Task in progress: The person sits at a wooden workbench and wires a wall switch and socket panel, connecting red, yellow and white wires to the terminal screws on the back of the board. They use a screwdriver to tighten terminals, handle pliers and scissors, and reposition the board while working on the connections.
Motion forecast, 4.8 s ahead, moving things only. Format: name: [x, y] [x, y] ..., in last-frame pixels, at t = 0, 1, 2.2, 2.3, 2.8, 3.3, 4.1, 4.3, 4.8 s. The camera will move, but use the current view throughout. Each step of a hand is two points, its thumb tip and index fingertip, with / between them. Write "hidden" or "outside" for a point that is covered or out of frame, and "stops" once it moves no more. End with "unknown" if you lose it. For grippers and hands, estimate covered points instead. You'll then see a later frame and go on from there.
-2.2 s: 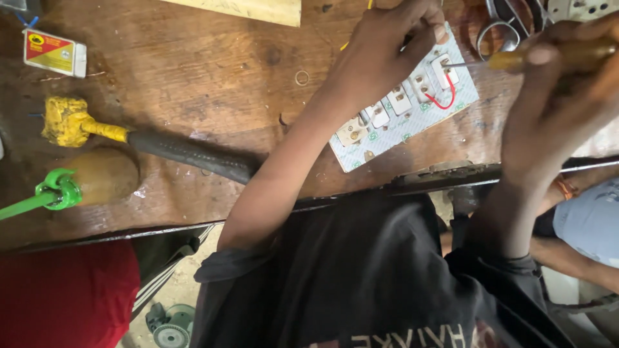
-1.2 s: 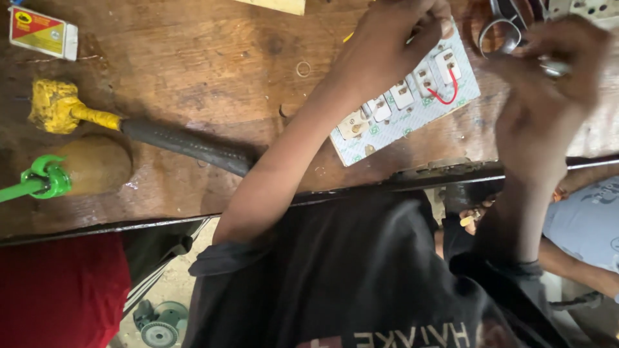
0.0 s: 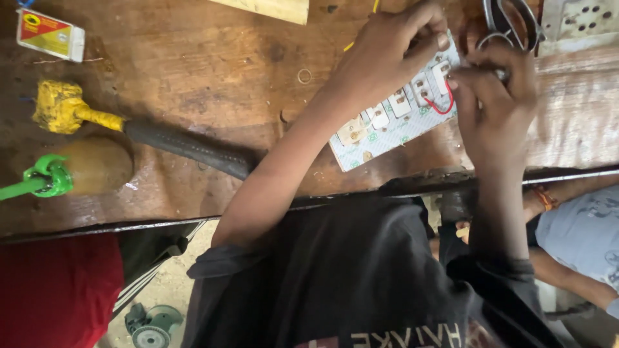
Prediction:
white switch and socket panel: [402, 103] [406, 116] [397, 121] [396, 122] stops
yellow-handled screwdriver: [495, 72] [547, 127] [533, 128] [526, 123] [522, 124] [525, 122] [517, 94] [514, 92] [503, 91]
left hand: [444, 44]/[435, 36] [426, 77]/[449, 72] [430, 91]/[443, 82] [412, 88]/[442, 83] [425, 80]/[449, 70] [428, 86]/[441, 67] [428, 87]/[439, 73] [430, 91]/[442, 76] [429, 90]/[438, 79]
right hand: [465, 85]/[457, 82] [550, 108]/[593, 92] [522, 133]/[548, 114] [518, 128]/[550, 103] [512, 122]/[552, 97] [522, 121]/[581, 96] [530, 94]/[579, 73] [524, 95]/[571, 78] [514, 95]/[561, 55]

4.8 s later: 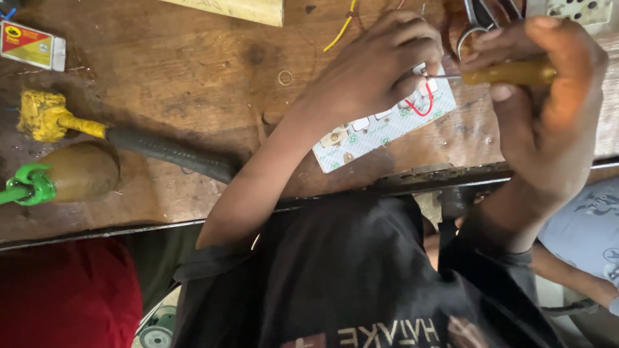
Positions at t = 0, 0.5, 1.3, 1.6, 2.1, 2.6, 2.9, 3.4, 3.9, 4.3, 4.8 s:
white switch and socket panel: [385, 117] [387, 119] [389, 121] [388, 119] [391, 113] [392, 113] [393, 120] [402, 123] [413, 127] [415, 127] [424, 117]
yellow-handled screwdriver: [491, 74] [481, 70] [497, 70] [492, 78] [498, 89] [519, 84] [455, 99] [470, 92] [518, 88] [536, 90] [547, 80]
left hand: [420, 80]/[429, 68] [421, 89]/[429, 73] [424, 90]/[433, 78] [425, 84]/[435, 76] [412, 58]/[456, 15] [400, 61]/[446, 8] [404, 75]/[450, 26] [412, 83]/[447, 29] [403, 82]/[457, 37] [402, 85]/[462, 39] [419, 69]/[474, 18]
right hand: [503, 79]/[547, 32] [460, 74]/[526, 32] [468, 72]/[524, 20] [501, 101]/[533, 56] [510, 83]/[511, 54] [537, 94]/[532, 70] [505, 122]/[471, 93] [526, 122]/[495, 86] [522, 76]/[553, 90] [548, 117]/[513, 92] unknown

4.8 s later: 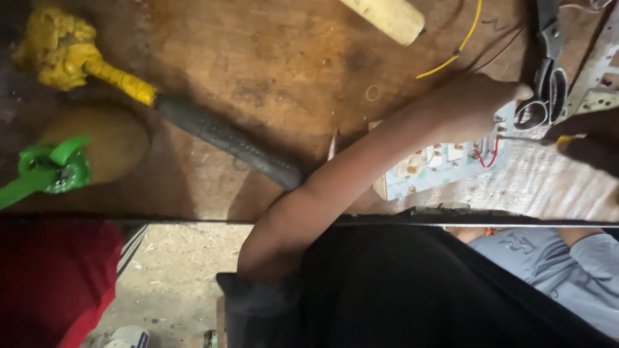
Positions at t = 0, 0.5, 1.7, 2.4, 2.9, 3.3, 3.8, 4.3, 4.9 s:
white switch and socket panel: [448, 154] [456, 149] [460, 150] [497, 169] [497, 169] [497, 169] [497, 169] [497, 169] [514, 172]
yellow-handled screwdriver: [549, 149] [549, 142] [549, 142] [566, 136] [570, 148] outside stops
large metal scissors: [549, 48] [549, 48] [549, 48] [549, 48] [549, 48] [549, 48] [549, 48] [576, 50] [586, 93]
yellow wire with white end: [476, 19] [476, 19] [476, 19] [476, 19] [476, 19] [476, 19] outside outside outside
left hand: [473, 116]/[530, 88] [481, 111]/[533, 90] [484, 113]/[536, 94] [602, 127]/outside [366, 224]/[390, 207] [355, 214]/[376, 199] [352, 204]/[369, 183] [361, 211]/[380, 197] [440, 193]/[470, 154]

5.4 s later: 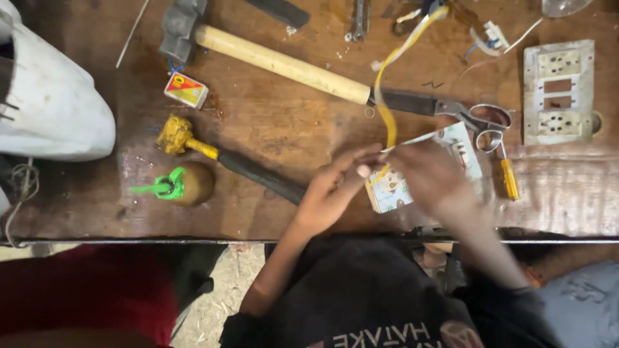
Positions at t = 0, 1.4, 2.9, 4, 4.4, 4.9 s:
yellow wire with white end: [384, 66] [319, 98] [361, 84] outside [457, 21] [520, 21]
thin reddish-brown wire: [474, 66] [373, 134] [423, 147] [384, 44] [383, 52] [428, 48]
left hand: [366, 171]/[374, 148] [325, 154]/[324, 113] [369, 170]/[373, 136] outside [320, 10]/outside [385, 105]/[386, 70]
right hand: [417, 167]/[403, 158] [396, 161]/[392, 131] [471, 143]/[470, 131] [462, 23]/outside [446, 80]/[442, 65] [485, 85]/[495, 71]

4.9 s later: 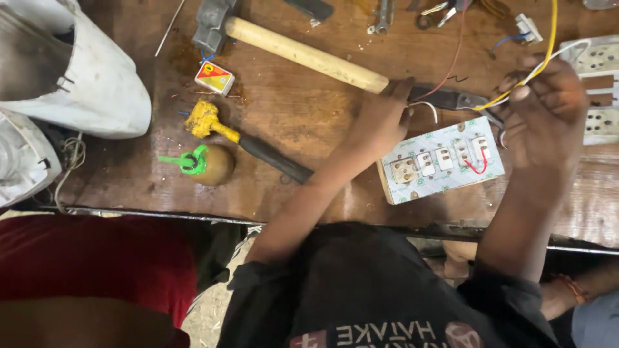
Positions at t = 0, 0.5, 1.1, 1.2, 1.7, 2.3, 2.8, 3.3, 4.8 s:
yellow wire with white end: [554, 24] [556, 32] [538, 43] [495, 56] [456, 167] [451, 173] [464, 183] [446, 118] [346, 56]
thin reddish-brown wire: [457, 53] [453, 48] [448, 83] [451, 79] [424, 85] [419, 112] [428, 117] [414, 103] [371, 124]
left hand: [410, 110]/[412, 76] [414, 107]/[430, 83] [427, 85]/[425, 46] [436, 54]/[430, 15] [398, 156]/[425, 99] [370, 154]/[374, 129] [387, 163]/[390, 135] [369, 157]/[369, 139] [343, 129]/[343, 124]
right hand: [516, 90]/[527, 76] [521, 108]/[529, 89] [524, 108]/[538, 99] [514, 116]/[522, 112] [517, 144]/[510, 132] [504, 151]/[515, 127] [489, 141]/[495, 134] [499, 139]/[514, 121] [450, 79]/[452, 32]

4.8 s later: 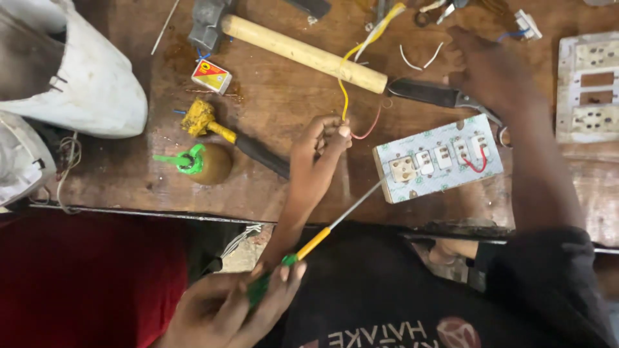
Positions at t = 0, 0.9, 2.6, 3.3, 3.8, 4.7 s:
yellow wire with white end: [348, 56] [441, 89] [439, 92] [454, 97] [447, 96] [469, 89]
thin reddish-brown wire: [372, 126] hidden [432, 117] [428, 134] [431, 117] [401, 150]
left hand: [344, 132]/[344, 126] [399, 155]/[410, 144] [343, 192]/[370, 172] [403, 177]/[425, 162] [388, 147]/[395, 137] [366, 113]/[376, 107]
right hand: [453, 80]/[457, 31] [423, 153]/[410, 130] [506, 157]/[491, 144] [534, 134]/[515, 119] [567, 142]/[558, 132] [547, 125]/[544, 110]

